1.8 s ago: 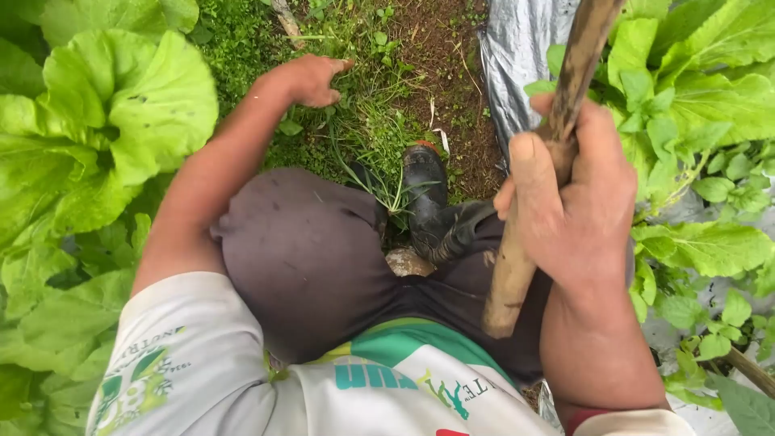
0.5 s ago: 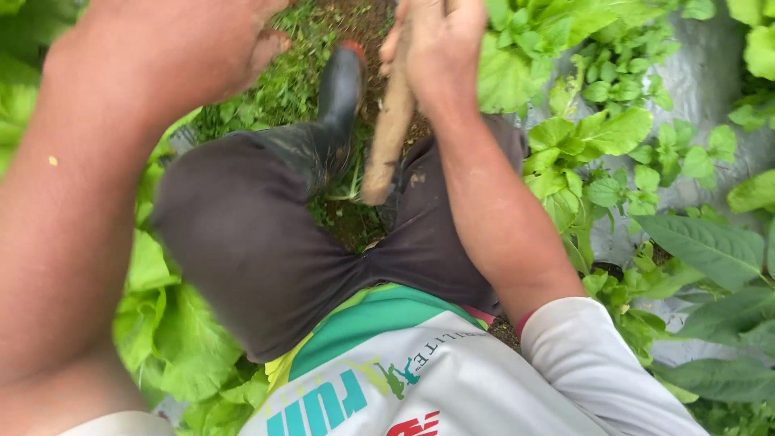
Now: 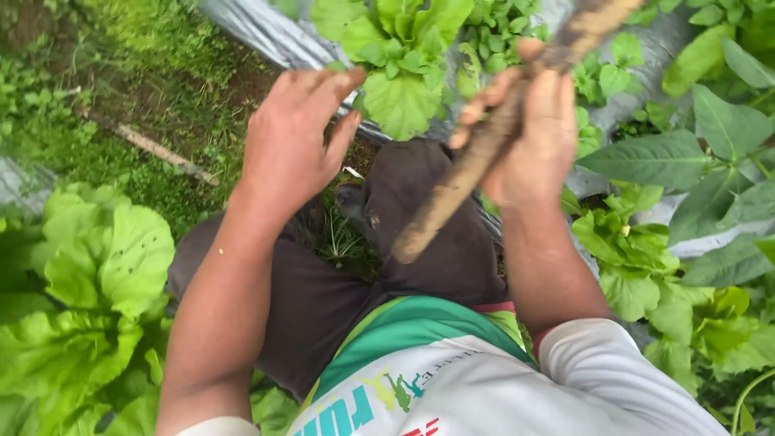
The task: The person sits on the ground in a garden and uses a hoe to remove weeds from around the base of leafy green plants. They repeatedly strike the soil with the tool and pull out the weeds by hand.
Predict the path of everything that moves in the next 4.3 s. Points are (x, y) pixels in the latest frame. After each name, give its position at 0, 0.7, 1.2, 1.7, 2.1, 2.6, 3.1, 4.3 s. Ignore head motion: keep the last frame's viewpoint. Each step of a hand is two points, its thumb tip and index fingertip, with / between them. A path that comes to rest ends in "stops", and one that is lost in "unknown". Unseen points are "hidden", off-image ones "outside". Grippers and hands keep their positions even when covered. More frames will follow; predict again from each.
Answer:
sickle with wooden handle: (521, 103) (553, 69) (493, 52) (528, 74) (506, 62) (484, 73) (478, 82) (489, 74)
left hand: (349, 112)/(351, 74) (473, 153)/(440, 115) (465, 112)/(433, 106) (519, 107)/(487, 105) (492, 103)/(482, 99) (452, 128)/(442, 119) (434, 122)/(435, 119) (506, 190)/(507, 165)
right hand: (542, 74)/(521, 50) (603, 37)/(586, 20) (458, 135)/(470, 93) (497, 159)/(498, 126) (507, 154)/(502, 123) (496, 154)/(502, 108) (513, 154)/(522, 114) (592, 169)/(591, 160)

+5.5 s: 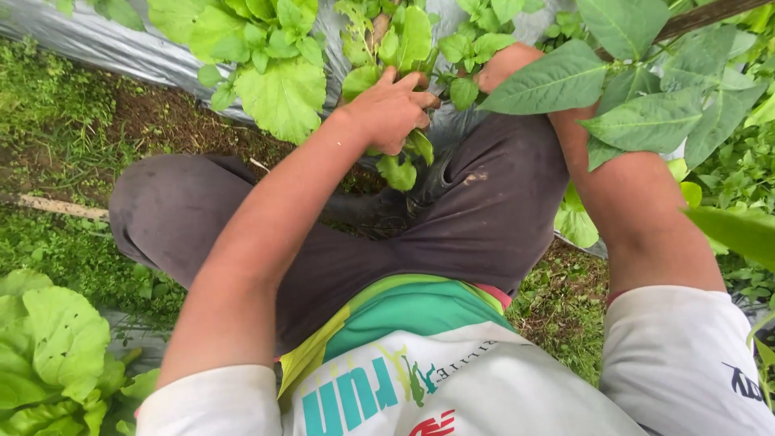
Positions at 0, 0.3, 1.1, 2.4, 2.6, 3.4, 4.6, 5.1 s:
sickle with wooden handle: (379, 29) (379, 29) (379, 29) (379, 29) (379, 29) (379, 29) (388, 34) outside
small leafy weed bunch: (466, 63) (445, 69) (446, 69) (443, 85) (442, 87) (457, 79) hidden hidden
left hand: (398, 141)/(421, 130) (422, 153)/(395, 141) (407, 133)/(404, 135) (429, 118)/(431, 110) (428, 123)/(429, 110) (442, 96)/(443, 84) (454, 111)/(461, 115) (462, 111)/(456, 120)
right hand: (481, 77)/(501, 88) (434, 103)/(479, 85) (447, 101)/(481, 97) (472, 99)/(475, 101) (459, 106)/(472, 101) (450, 93)/(476, 91) (398, 13)/(404, 8) outside

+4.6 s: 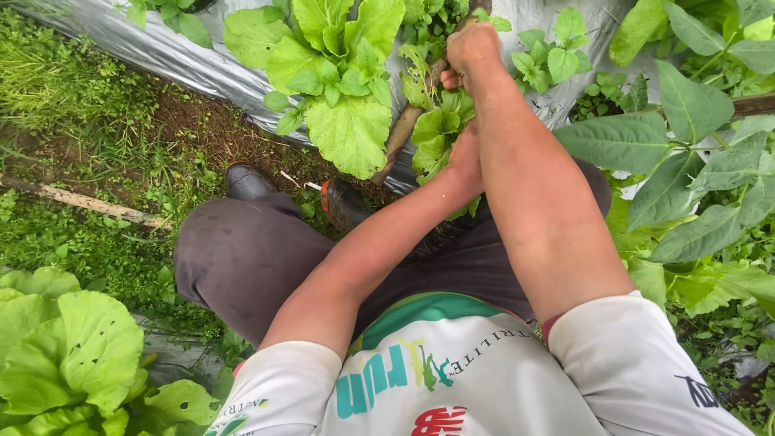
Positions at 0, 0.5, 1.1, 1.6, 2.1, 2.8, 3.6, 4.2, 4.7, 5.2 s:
sickle with wooden handle: (442, 67) (482, 35) (636, 137) (591, 202) (564, 185) (580, 182) (542, 193) (536, 189) stops
small leafy weed bunch: hidden hidden (507, 129) (492, 105) (508, 106) (460, 109) (460, 95) (464, 86) stops
left hand: (495, 145)/(500, 149) (505, 147)/(497, 153) (474, 135)/(483, 135) (448, 122)/(465, 113) (508, 90)/(508, 74) (506, 131)/(502, 133) (482, 116)/(486, 126) stops
right hand: (454, 48)/(459, 43) (497, 12)/(489, 32) (743, 54)/(688, 55) (581, 186)/(614, 136) (554, 167)/(595, 120) (575, 159)/(621, 116) (540, 169)/(572, 128) (536, 162)/(566, 132) (535, 163)/(561, 134) (534, 165)/(559, 130)

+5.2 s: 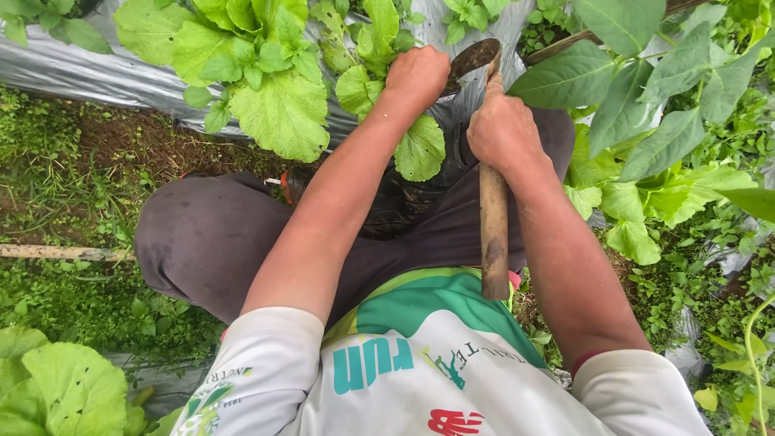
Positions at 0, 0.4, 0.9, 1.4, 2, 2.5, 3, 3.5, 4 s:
small leafy weed bunch: (397, 48) (399, 47) (398, 45) (397, 50) (400, 48) (397, 54) (398, 48) (453, 57) (443, 47)
left hand: (425, 75)/(430, 83) (421, 79)/(429, 88) (420, 78)/(428, 84) (421, 76)/(430, 80) (423, 73)/(431, 82) (418, 78)/(429, 84) (414, 73)/(428, 80) (458, 54)/(458, 57) (444, 36)/(431, 51)
right hand: (486, 116)/(506, 73) (492, 117)/(506, 74) (490, 112)/(503, 78) (492, 111)/(497, 85) (481, 111)/(499, 83) (483, 114)/(491, 123) (490, 100)/(497, 85) (500, 103)/(499, 101) (510, 109)/(498, 128)

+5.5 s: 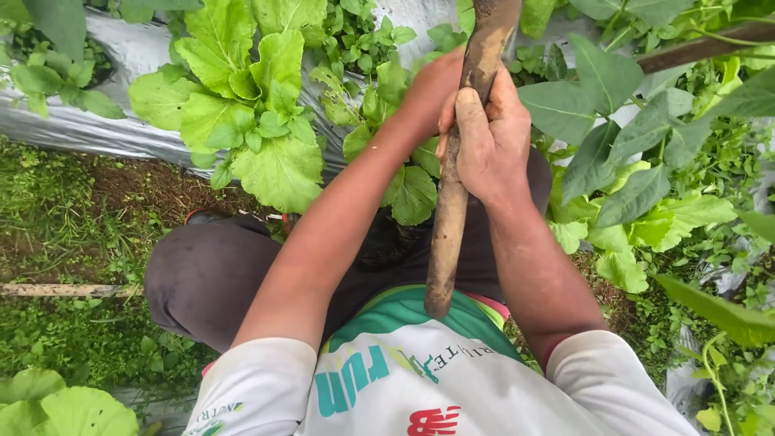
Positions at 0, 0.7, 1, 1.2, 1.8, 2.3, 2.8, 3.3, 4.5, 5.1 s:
sickle with wooden handle: (466, 121) (462, 160) (458, 170) (467, 174) (480, 167) (497, 159) (492, 164) (492, 168) (533, 115) (535, 112)
small leafy weed bunch: hidden (458, 123) (449, 134) (458, 139) (476, 131) (492, 119) (487, 123) (489, 127) hidden (422, 29)
left hand: (494, 68)/(485, 69) (497, 140)/(465, 105) (490, 146)/(457, 116) (485, 145)/(457, 145) (507, 140)/(478, 118) (523, 131)/(497, 97) (517, 133)/(491, 114) (518, 139)/(493, 113) (464, 84)/(452, 81) (434, 61)/(442, 59)
right hand: (464, 89)/(454, 84) (463, 151)/(527, 110) (450, 164)/(513, 119) (452, 179)/(509, 120) (570, 140)/(576, 99) (684, 104)/(708, 122) (717, 85)/(713, 99) (687, 47)/(683, 57) (535, 88)/(529, 95) (546, 82)/(540, 89)

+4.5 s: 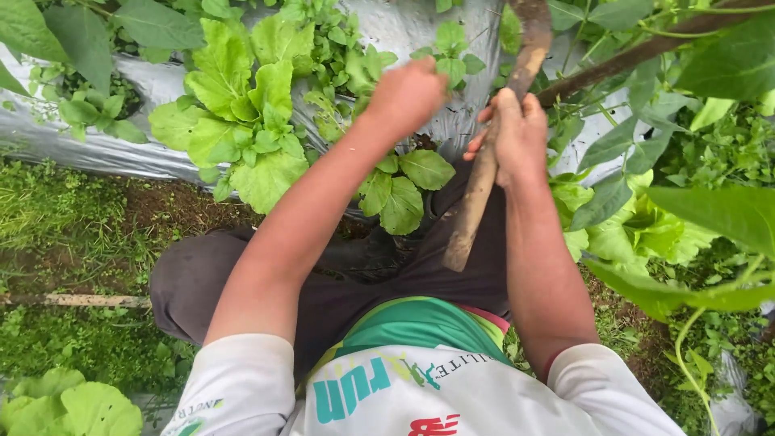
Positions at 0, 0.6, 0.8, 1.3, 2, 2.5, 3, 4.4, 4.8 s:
sickle with wooden handle: (503, 121) (509, 119) (502, 126) (472, 142) (470, 142) (469, 140) (467, 139) (465, 154) (464, 154)
small leafy weed bunch: hidden (411, 54) (403, 57) (418, 68) (422, 75) (424, 77) (422, 78) stops
left hand: (443, 98)/(433, 97) (424, 81)/(431, 79) (429, 82)/(428, 79) (429, 87)/(423, 87) (418, 92)/(421, 92) (423, 92)/(421, 91) (426, 89)/(420, 89) (397, 94)/(410, 96) (403, 97)/(415, 96)
right hand: (501, 96)/(498, 103) (516, 90)/(512, 98) (511, 90)/(514, 80) (473, 112)/(480, 113) (469, 112)/(478, 105) (470, 112)/(478, 102) (467, 115)/(484, 99) (459, 130)/(474, 108) (460, 126)/(474, 108)

